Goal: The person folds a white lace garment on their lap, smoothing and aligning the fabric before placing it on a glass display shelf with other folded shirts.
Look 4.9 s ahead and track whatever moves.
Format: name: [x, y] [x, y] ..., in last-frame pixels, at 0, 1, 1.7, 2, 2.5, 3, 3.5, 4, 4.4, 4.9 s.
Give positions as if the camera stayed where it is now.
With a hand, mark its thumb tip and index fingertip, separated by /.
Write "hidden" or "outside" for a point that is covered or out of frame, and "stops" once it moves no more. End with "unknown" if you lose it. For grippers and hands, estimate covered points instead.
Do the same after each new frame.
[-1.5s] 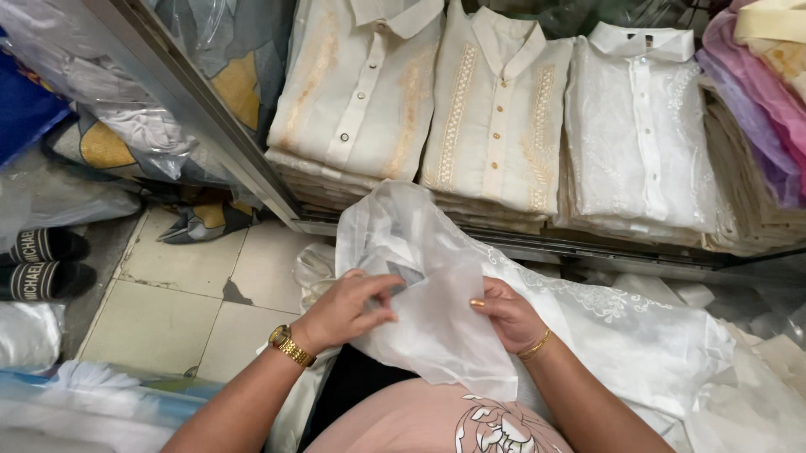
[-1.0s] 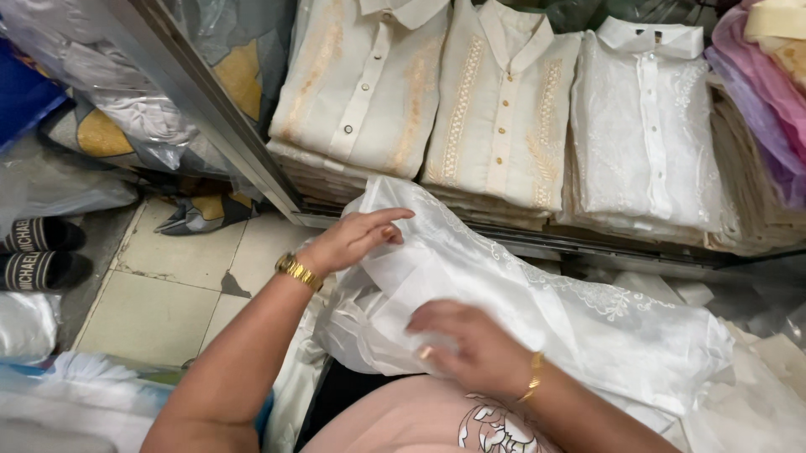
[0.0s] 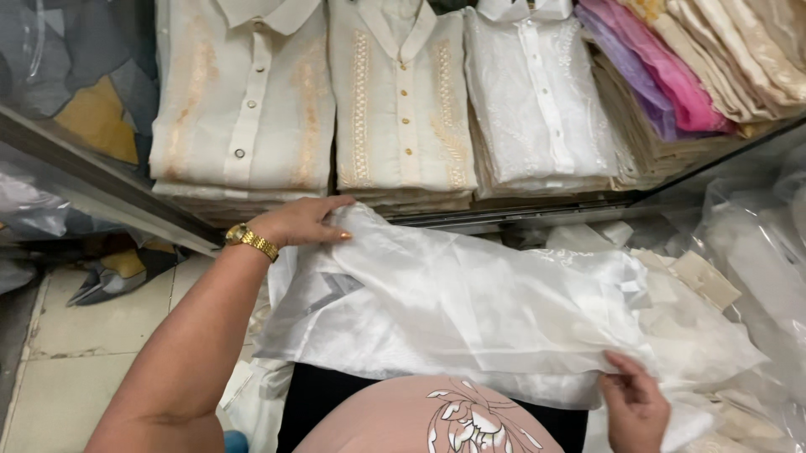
white lace shirt: [466, 302] [461, 304] [439, 282] [362, 255] [321, 251] [326, 278] [437, 283] [449, 295] [414, 285] [394, 283]
left hand: [349, 244]/[354, 207] [360, 300]/[354, 287] [366, 325]/[372, 297] [355, 332]/[349, 313] [351, 324]/[353, 310] [376, 307]/[380, 299] [421, 290]/[432, 261] [372, 295]/[374, 262] [392, 306]/[398, 294] [384, 295]/[382, 297]
right hand: [605, 383]/[615, 362] [631, 345]/[608, 341] [544, 260]/[558, 261] [365, 290]/[364, 284] [313, 356]/[286, 316] [381, 243]/[377, 202] [590, 282]/[595, 274] [625, 333]/[628, 352] [471, 306]/[474, 312] [400, 353]/[405, 361]

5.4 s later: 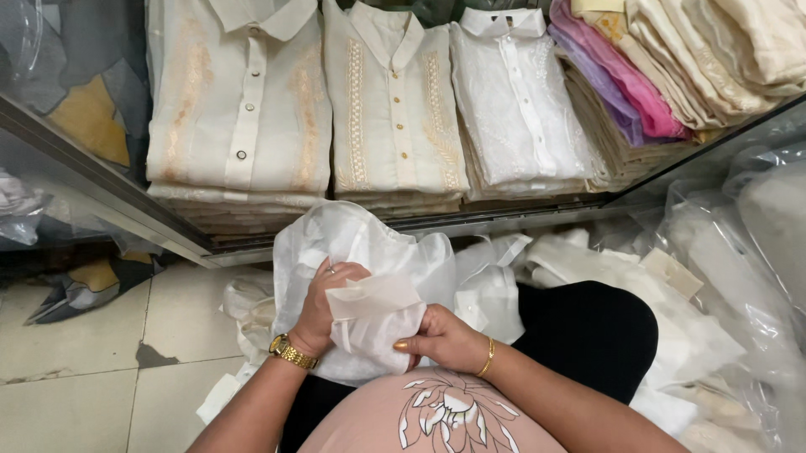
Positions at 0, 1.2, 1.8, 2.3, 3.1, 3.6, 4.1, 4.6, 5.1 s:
white lace shirt: [384, 287] [380, 310] [356, 319] [368, 310] [367, 300] [369, 292] [356, 290] [357, 273] [375, 271]
left hand: [370, 303]/[373, 295] [368, 331]/[372, 330] [347, 330]/[339, 334] [336, 325]/[330, 337] [321, 347]/[322, 345] [360, 319]/[346, 328] [318, 331]/[314, 313] [342, 317]/[342, 319] [343, 315]/[351, 292]
right hand: [397, 355]/[400, 363] [397, 377]/[394, 378] [367, 383]/[361, 383] [388, 374]/[384, 375] [382, 359]/[376, 360] [395, 339]/[388, 332] [422, 332]/[402, 297] [426, 290]/[428, 291] [475, 205]/[471, 208]

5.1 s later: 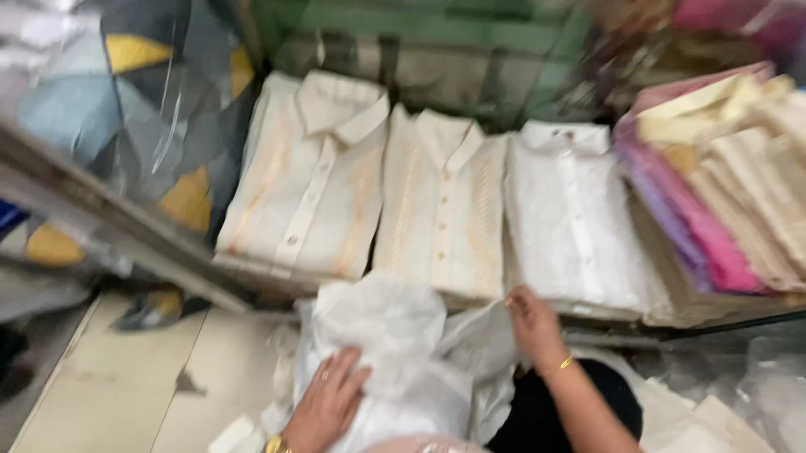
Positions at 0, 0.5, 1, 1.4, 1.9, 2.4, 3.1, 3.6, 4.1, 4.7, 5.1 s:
white lace shirt: [397, 359] [381, 363] [379, 360] [379, 364] [397, 344] [415, 325] [481, 277] [466, 347] [461, 365] stops
left hand: [357, 398]/[369, 377] [377, 435]/[381, 423] [344, 452]/[353, 441] outside [413, 377]/[425, 362] [449, 345]/[463, 338] [286, 219]/[302, 231] [295, 410]/[328, 402] [364, 448]/[382, 421] [391, 426]/[395, 389] [390, 427]/[396, 391]
right hand: [512, 309]/[508, 311] [515, 313]/[516, 298] [455, 380]/[455, 332] [433, 440]/[422, 407] [428, 390]/[423, 357] [442, 372]/[476, 325] unknown

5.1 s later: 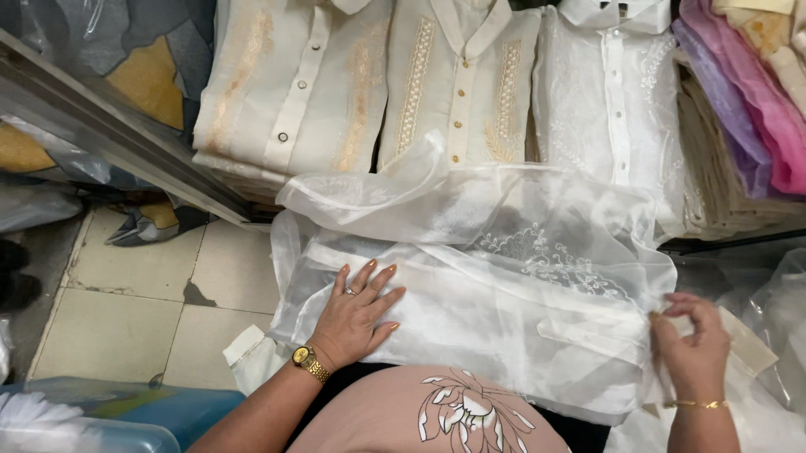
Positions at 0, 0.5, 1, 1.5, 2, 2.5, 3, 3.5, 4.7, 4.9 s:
white lace shirt: [476, 277] [464, 271] [470, 283] [504, 294] [511, 304] [469, 302] [474, 298] [496, 290] [483, 301] [484, 301]
left hand: [398, 331]/[403, 298] [393, 333]/[401, 299] [499, 263]/[532, 224] [477, 221]/[470, 234] [320, 218]/[322, 220] [187, 295]/[211, 291] [138, 276]/[178, 255] [536, 336]/[535, 344] [422, 350]/[437, 310] [421, 350]/[435, 310]
right hand: [660, 319]/[667, 320] [569, 195]/[579, 162] [544, 254]/[539, 244] [741, 270]/[734, 256] [759, 371]/[755, 376] [727, 392]/[720, 374] [682, 412]/[679, 375] [639, 323]/[614, 276] [449, 274]/[442, 263] [481, 271]/[482, 271]

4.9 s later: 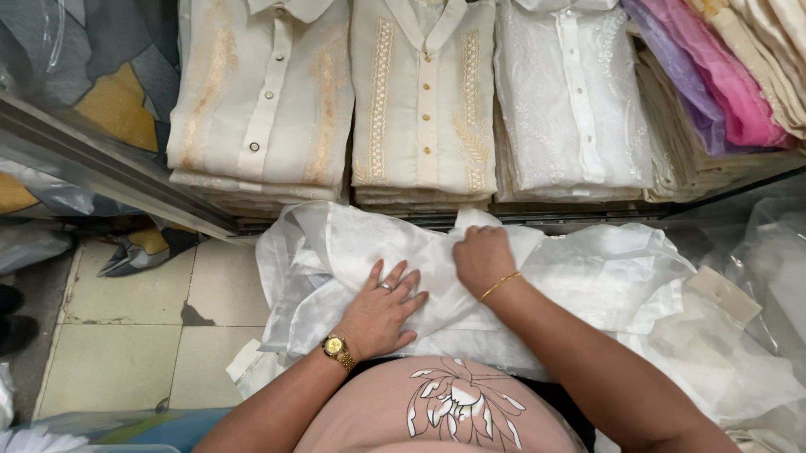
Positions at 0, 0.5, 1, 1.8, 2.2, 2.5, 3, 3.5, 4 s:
white lace shirt: [472, 289] [471, 289] [466, 288] [458, 289] [448, 276] [351, 278] [337, 270] [341, 283] [343, 286]
left hand: [415, 343]/[425, 303] [414, 343]/[425, 304] [418, 350]/[435, 311] [418, 352]/[428, 314] [419, 341]/[426, 299] [336, 313]/[330, 273] [339, 375]/[350, 367] [362, 343]/[356, 316] [344, 313]/[354, 302]
right hand: [466, 260]/[468, 261] [585, 283]/[574, 243] [625, 331]/[622, 339] [626, 302]/[626, 301] [574, 247]/[576, 221] [371, 250]/[378, 232] [288, 284]/[292, 275] [444, 234]/[446, 222] [406, 299]/[405, 286]

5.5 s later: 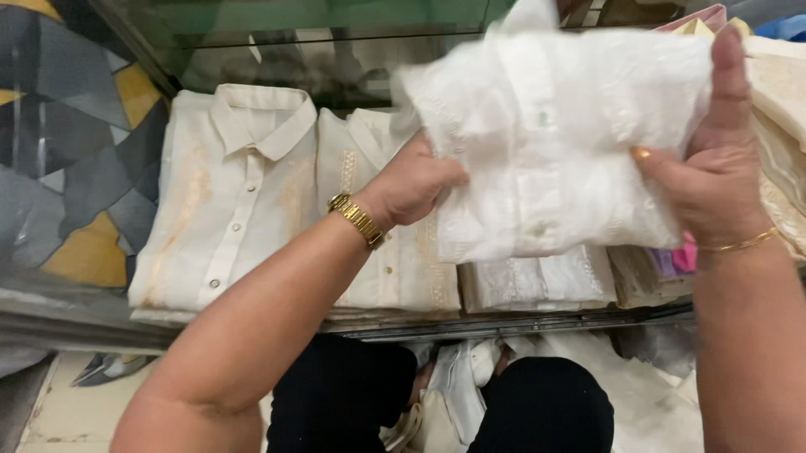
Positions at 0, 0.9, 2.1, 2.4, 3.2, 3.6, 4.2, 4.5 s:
white lace shirt: [554, 145] [524, 204] [531, 208] stops
sheer off-white garment: [655, 396] [655, 396] [655, 396] [655, 396] [655, 396] outside outside outside
left hand: [469, 193]/[484, 160] [498, 277]/[479, 224] [265, 278]/[233, 249] [270, 277]/[238, 252] [390, 381]/[401, 354] [392, 377]/[400, 354] [394, 377]/[402, 352] outside/[511, 421]
right hand: [632, 162]/[707, 56] [549, 275]/[565, 234] [501, 331]/[499, 291] [512, 328]/[520, 286] outside outside outside [726, 440]/[703, 419]

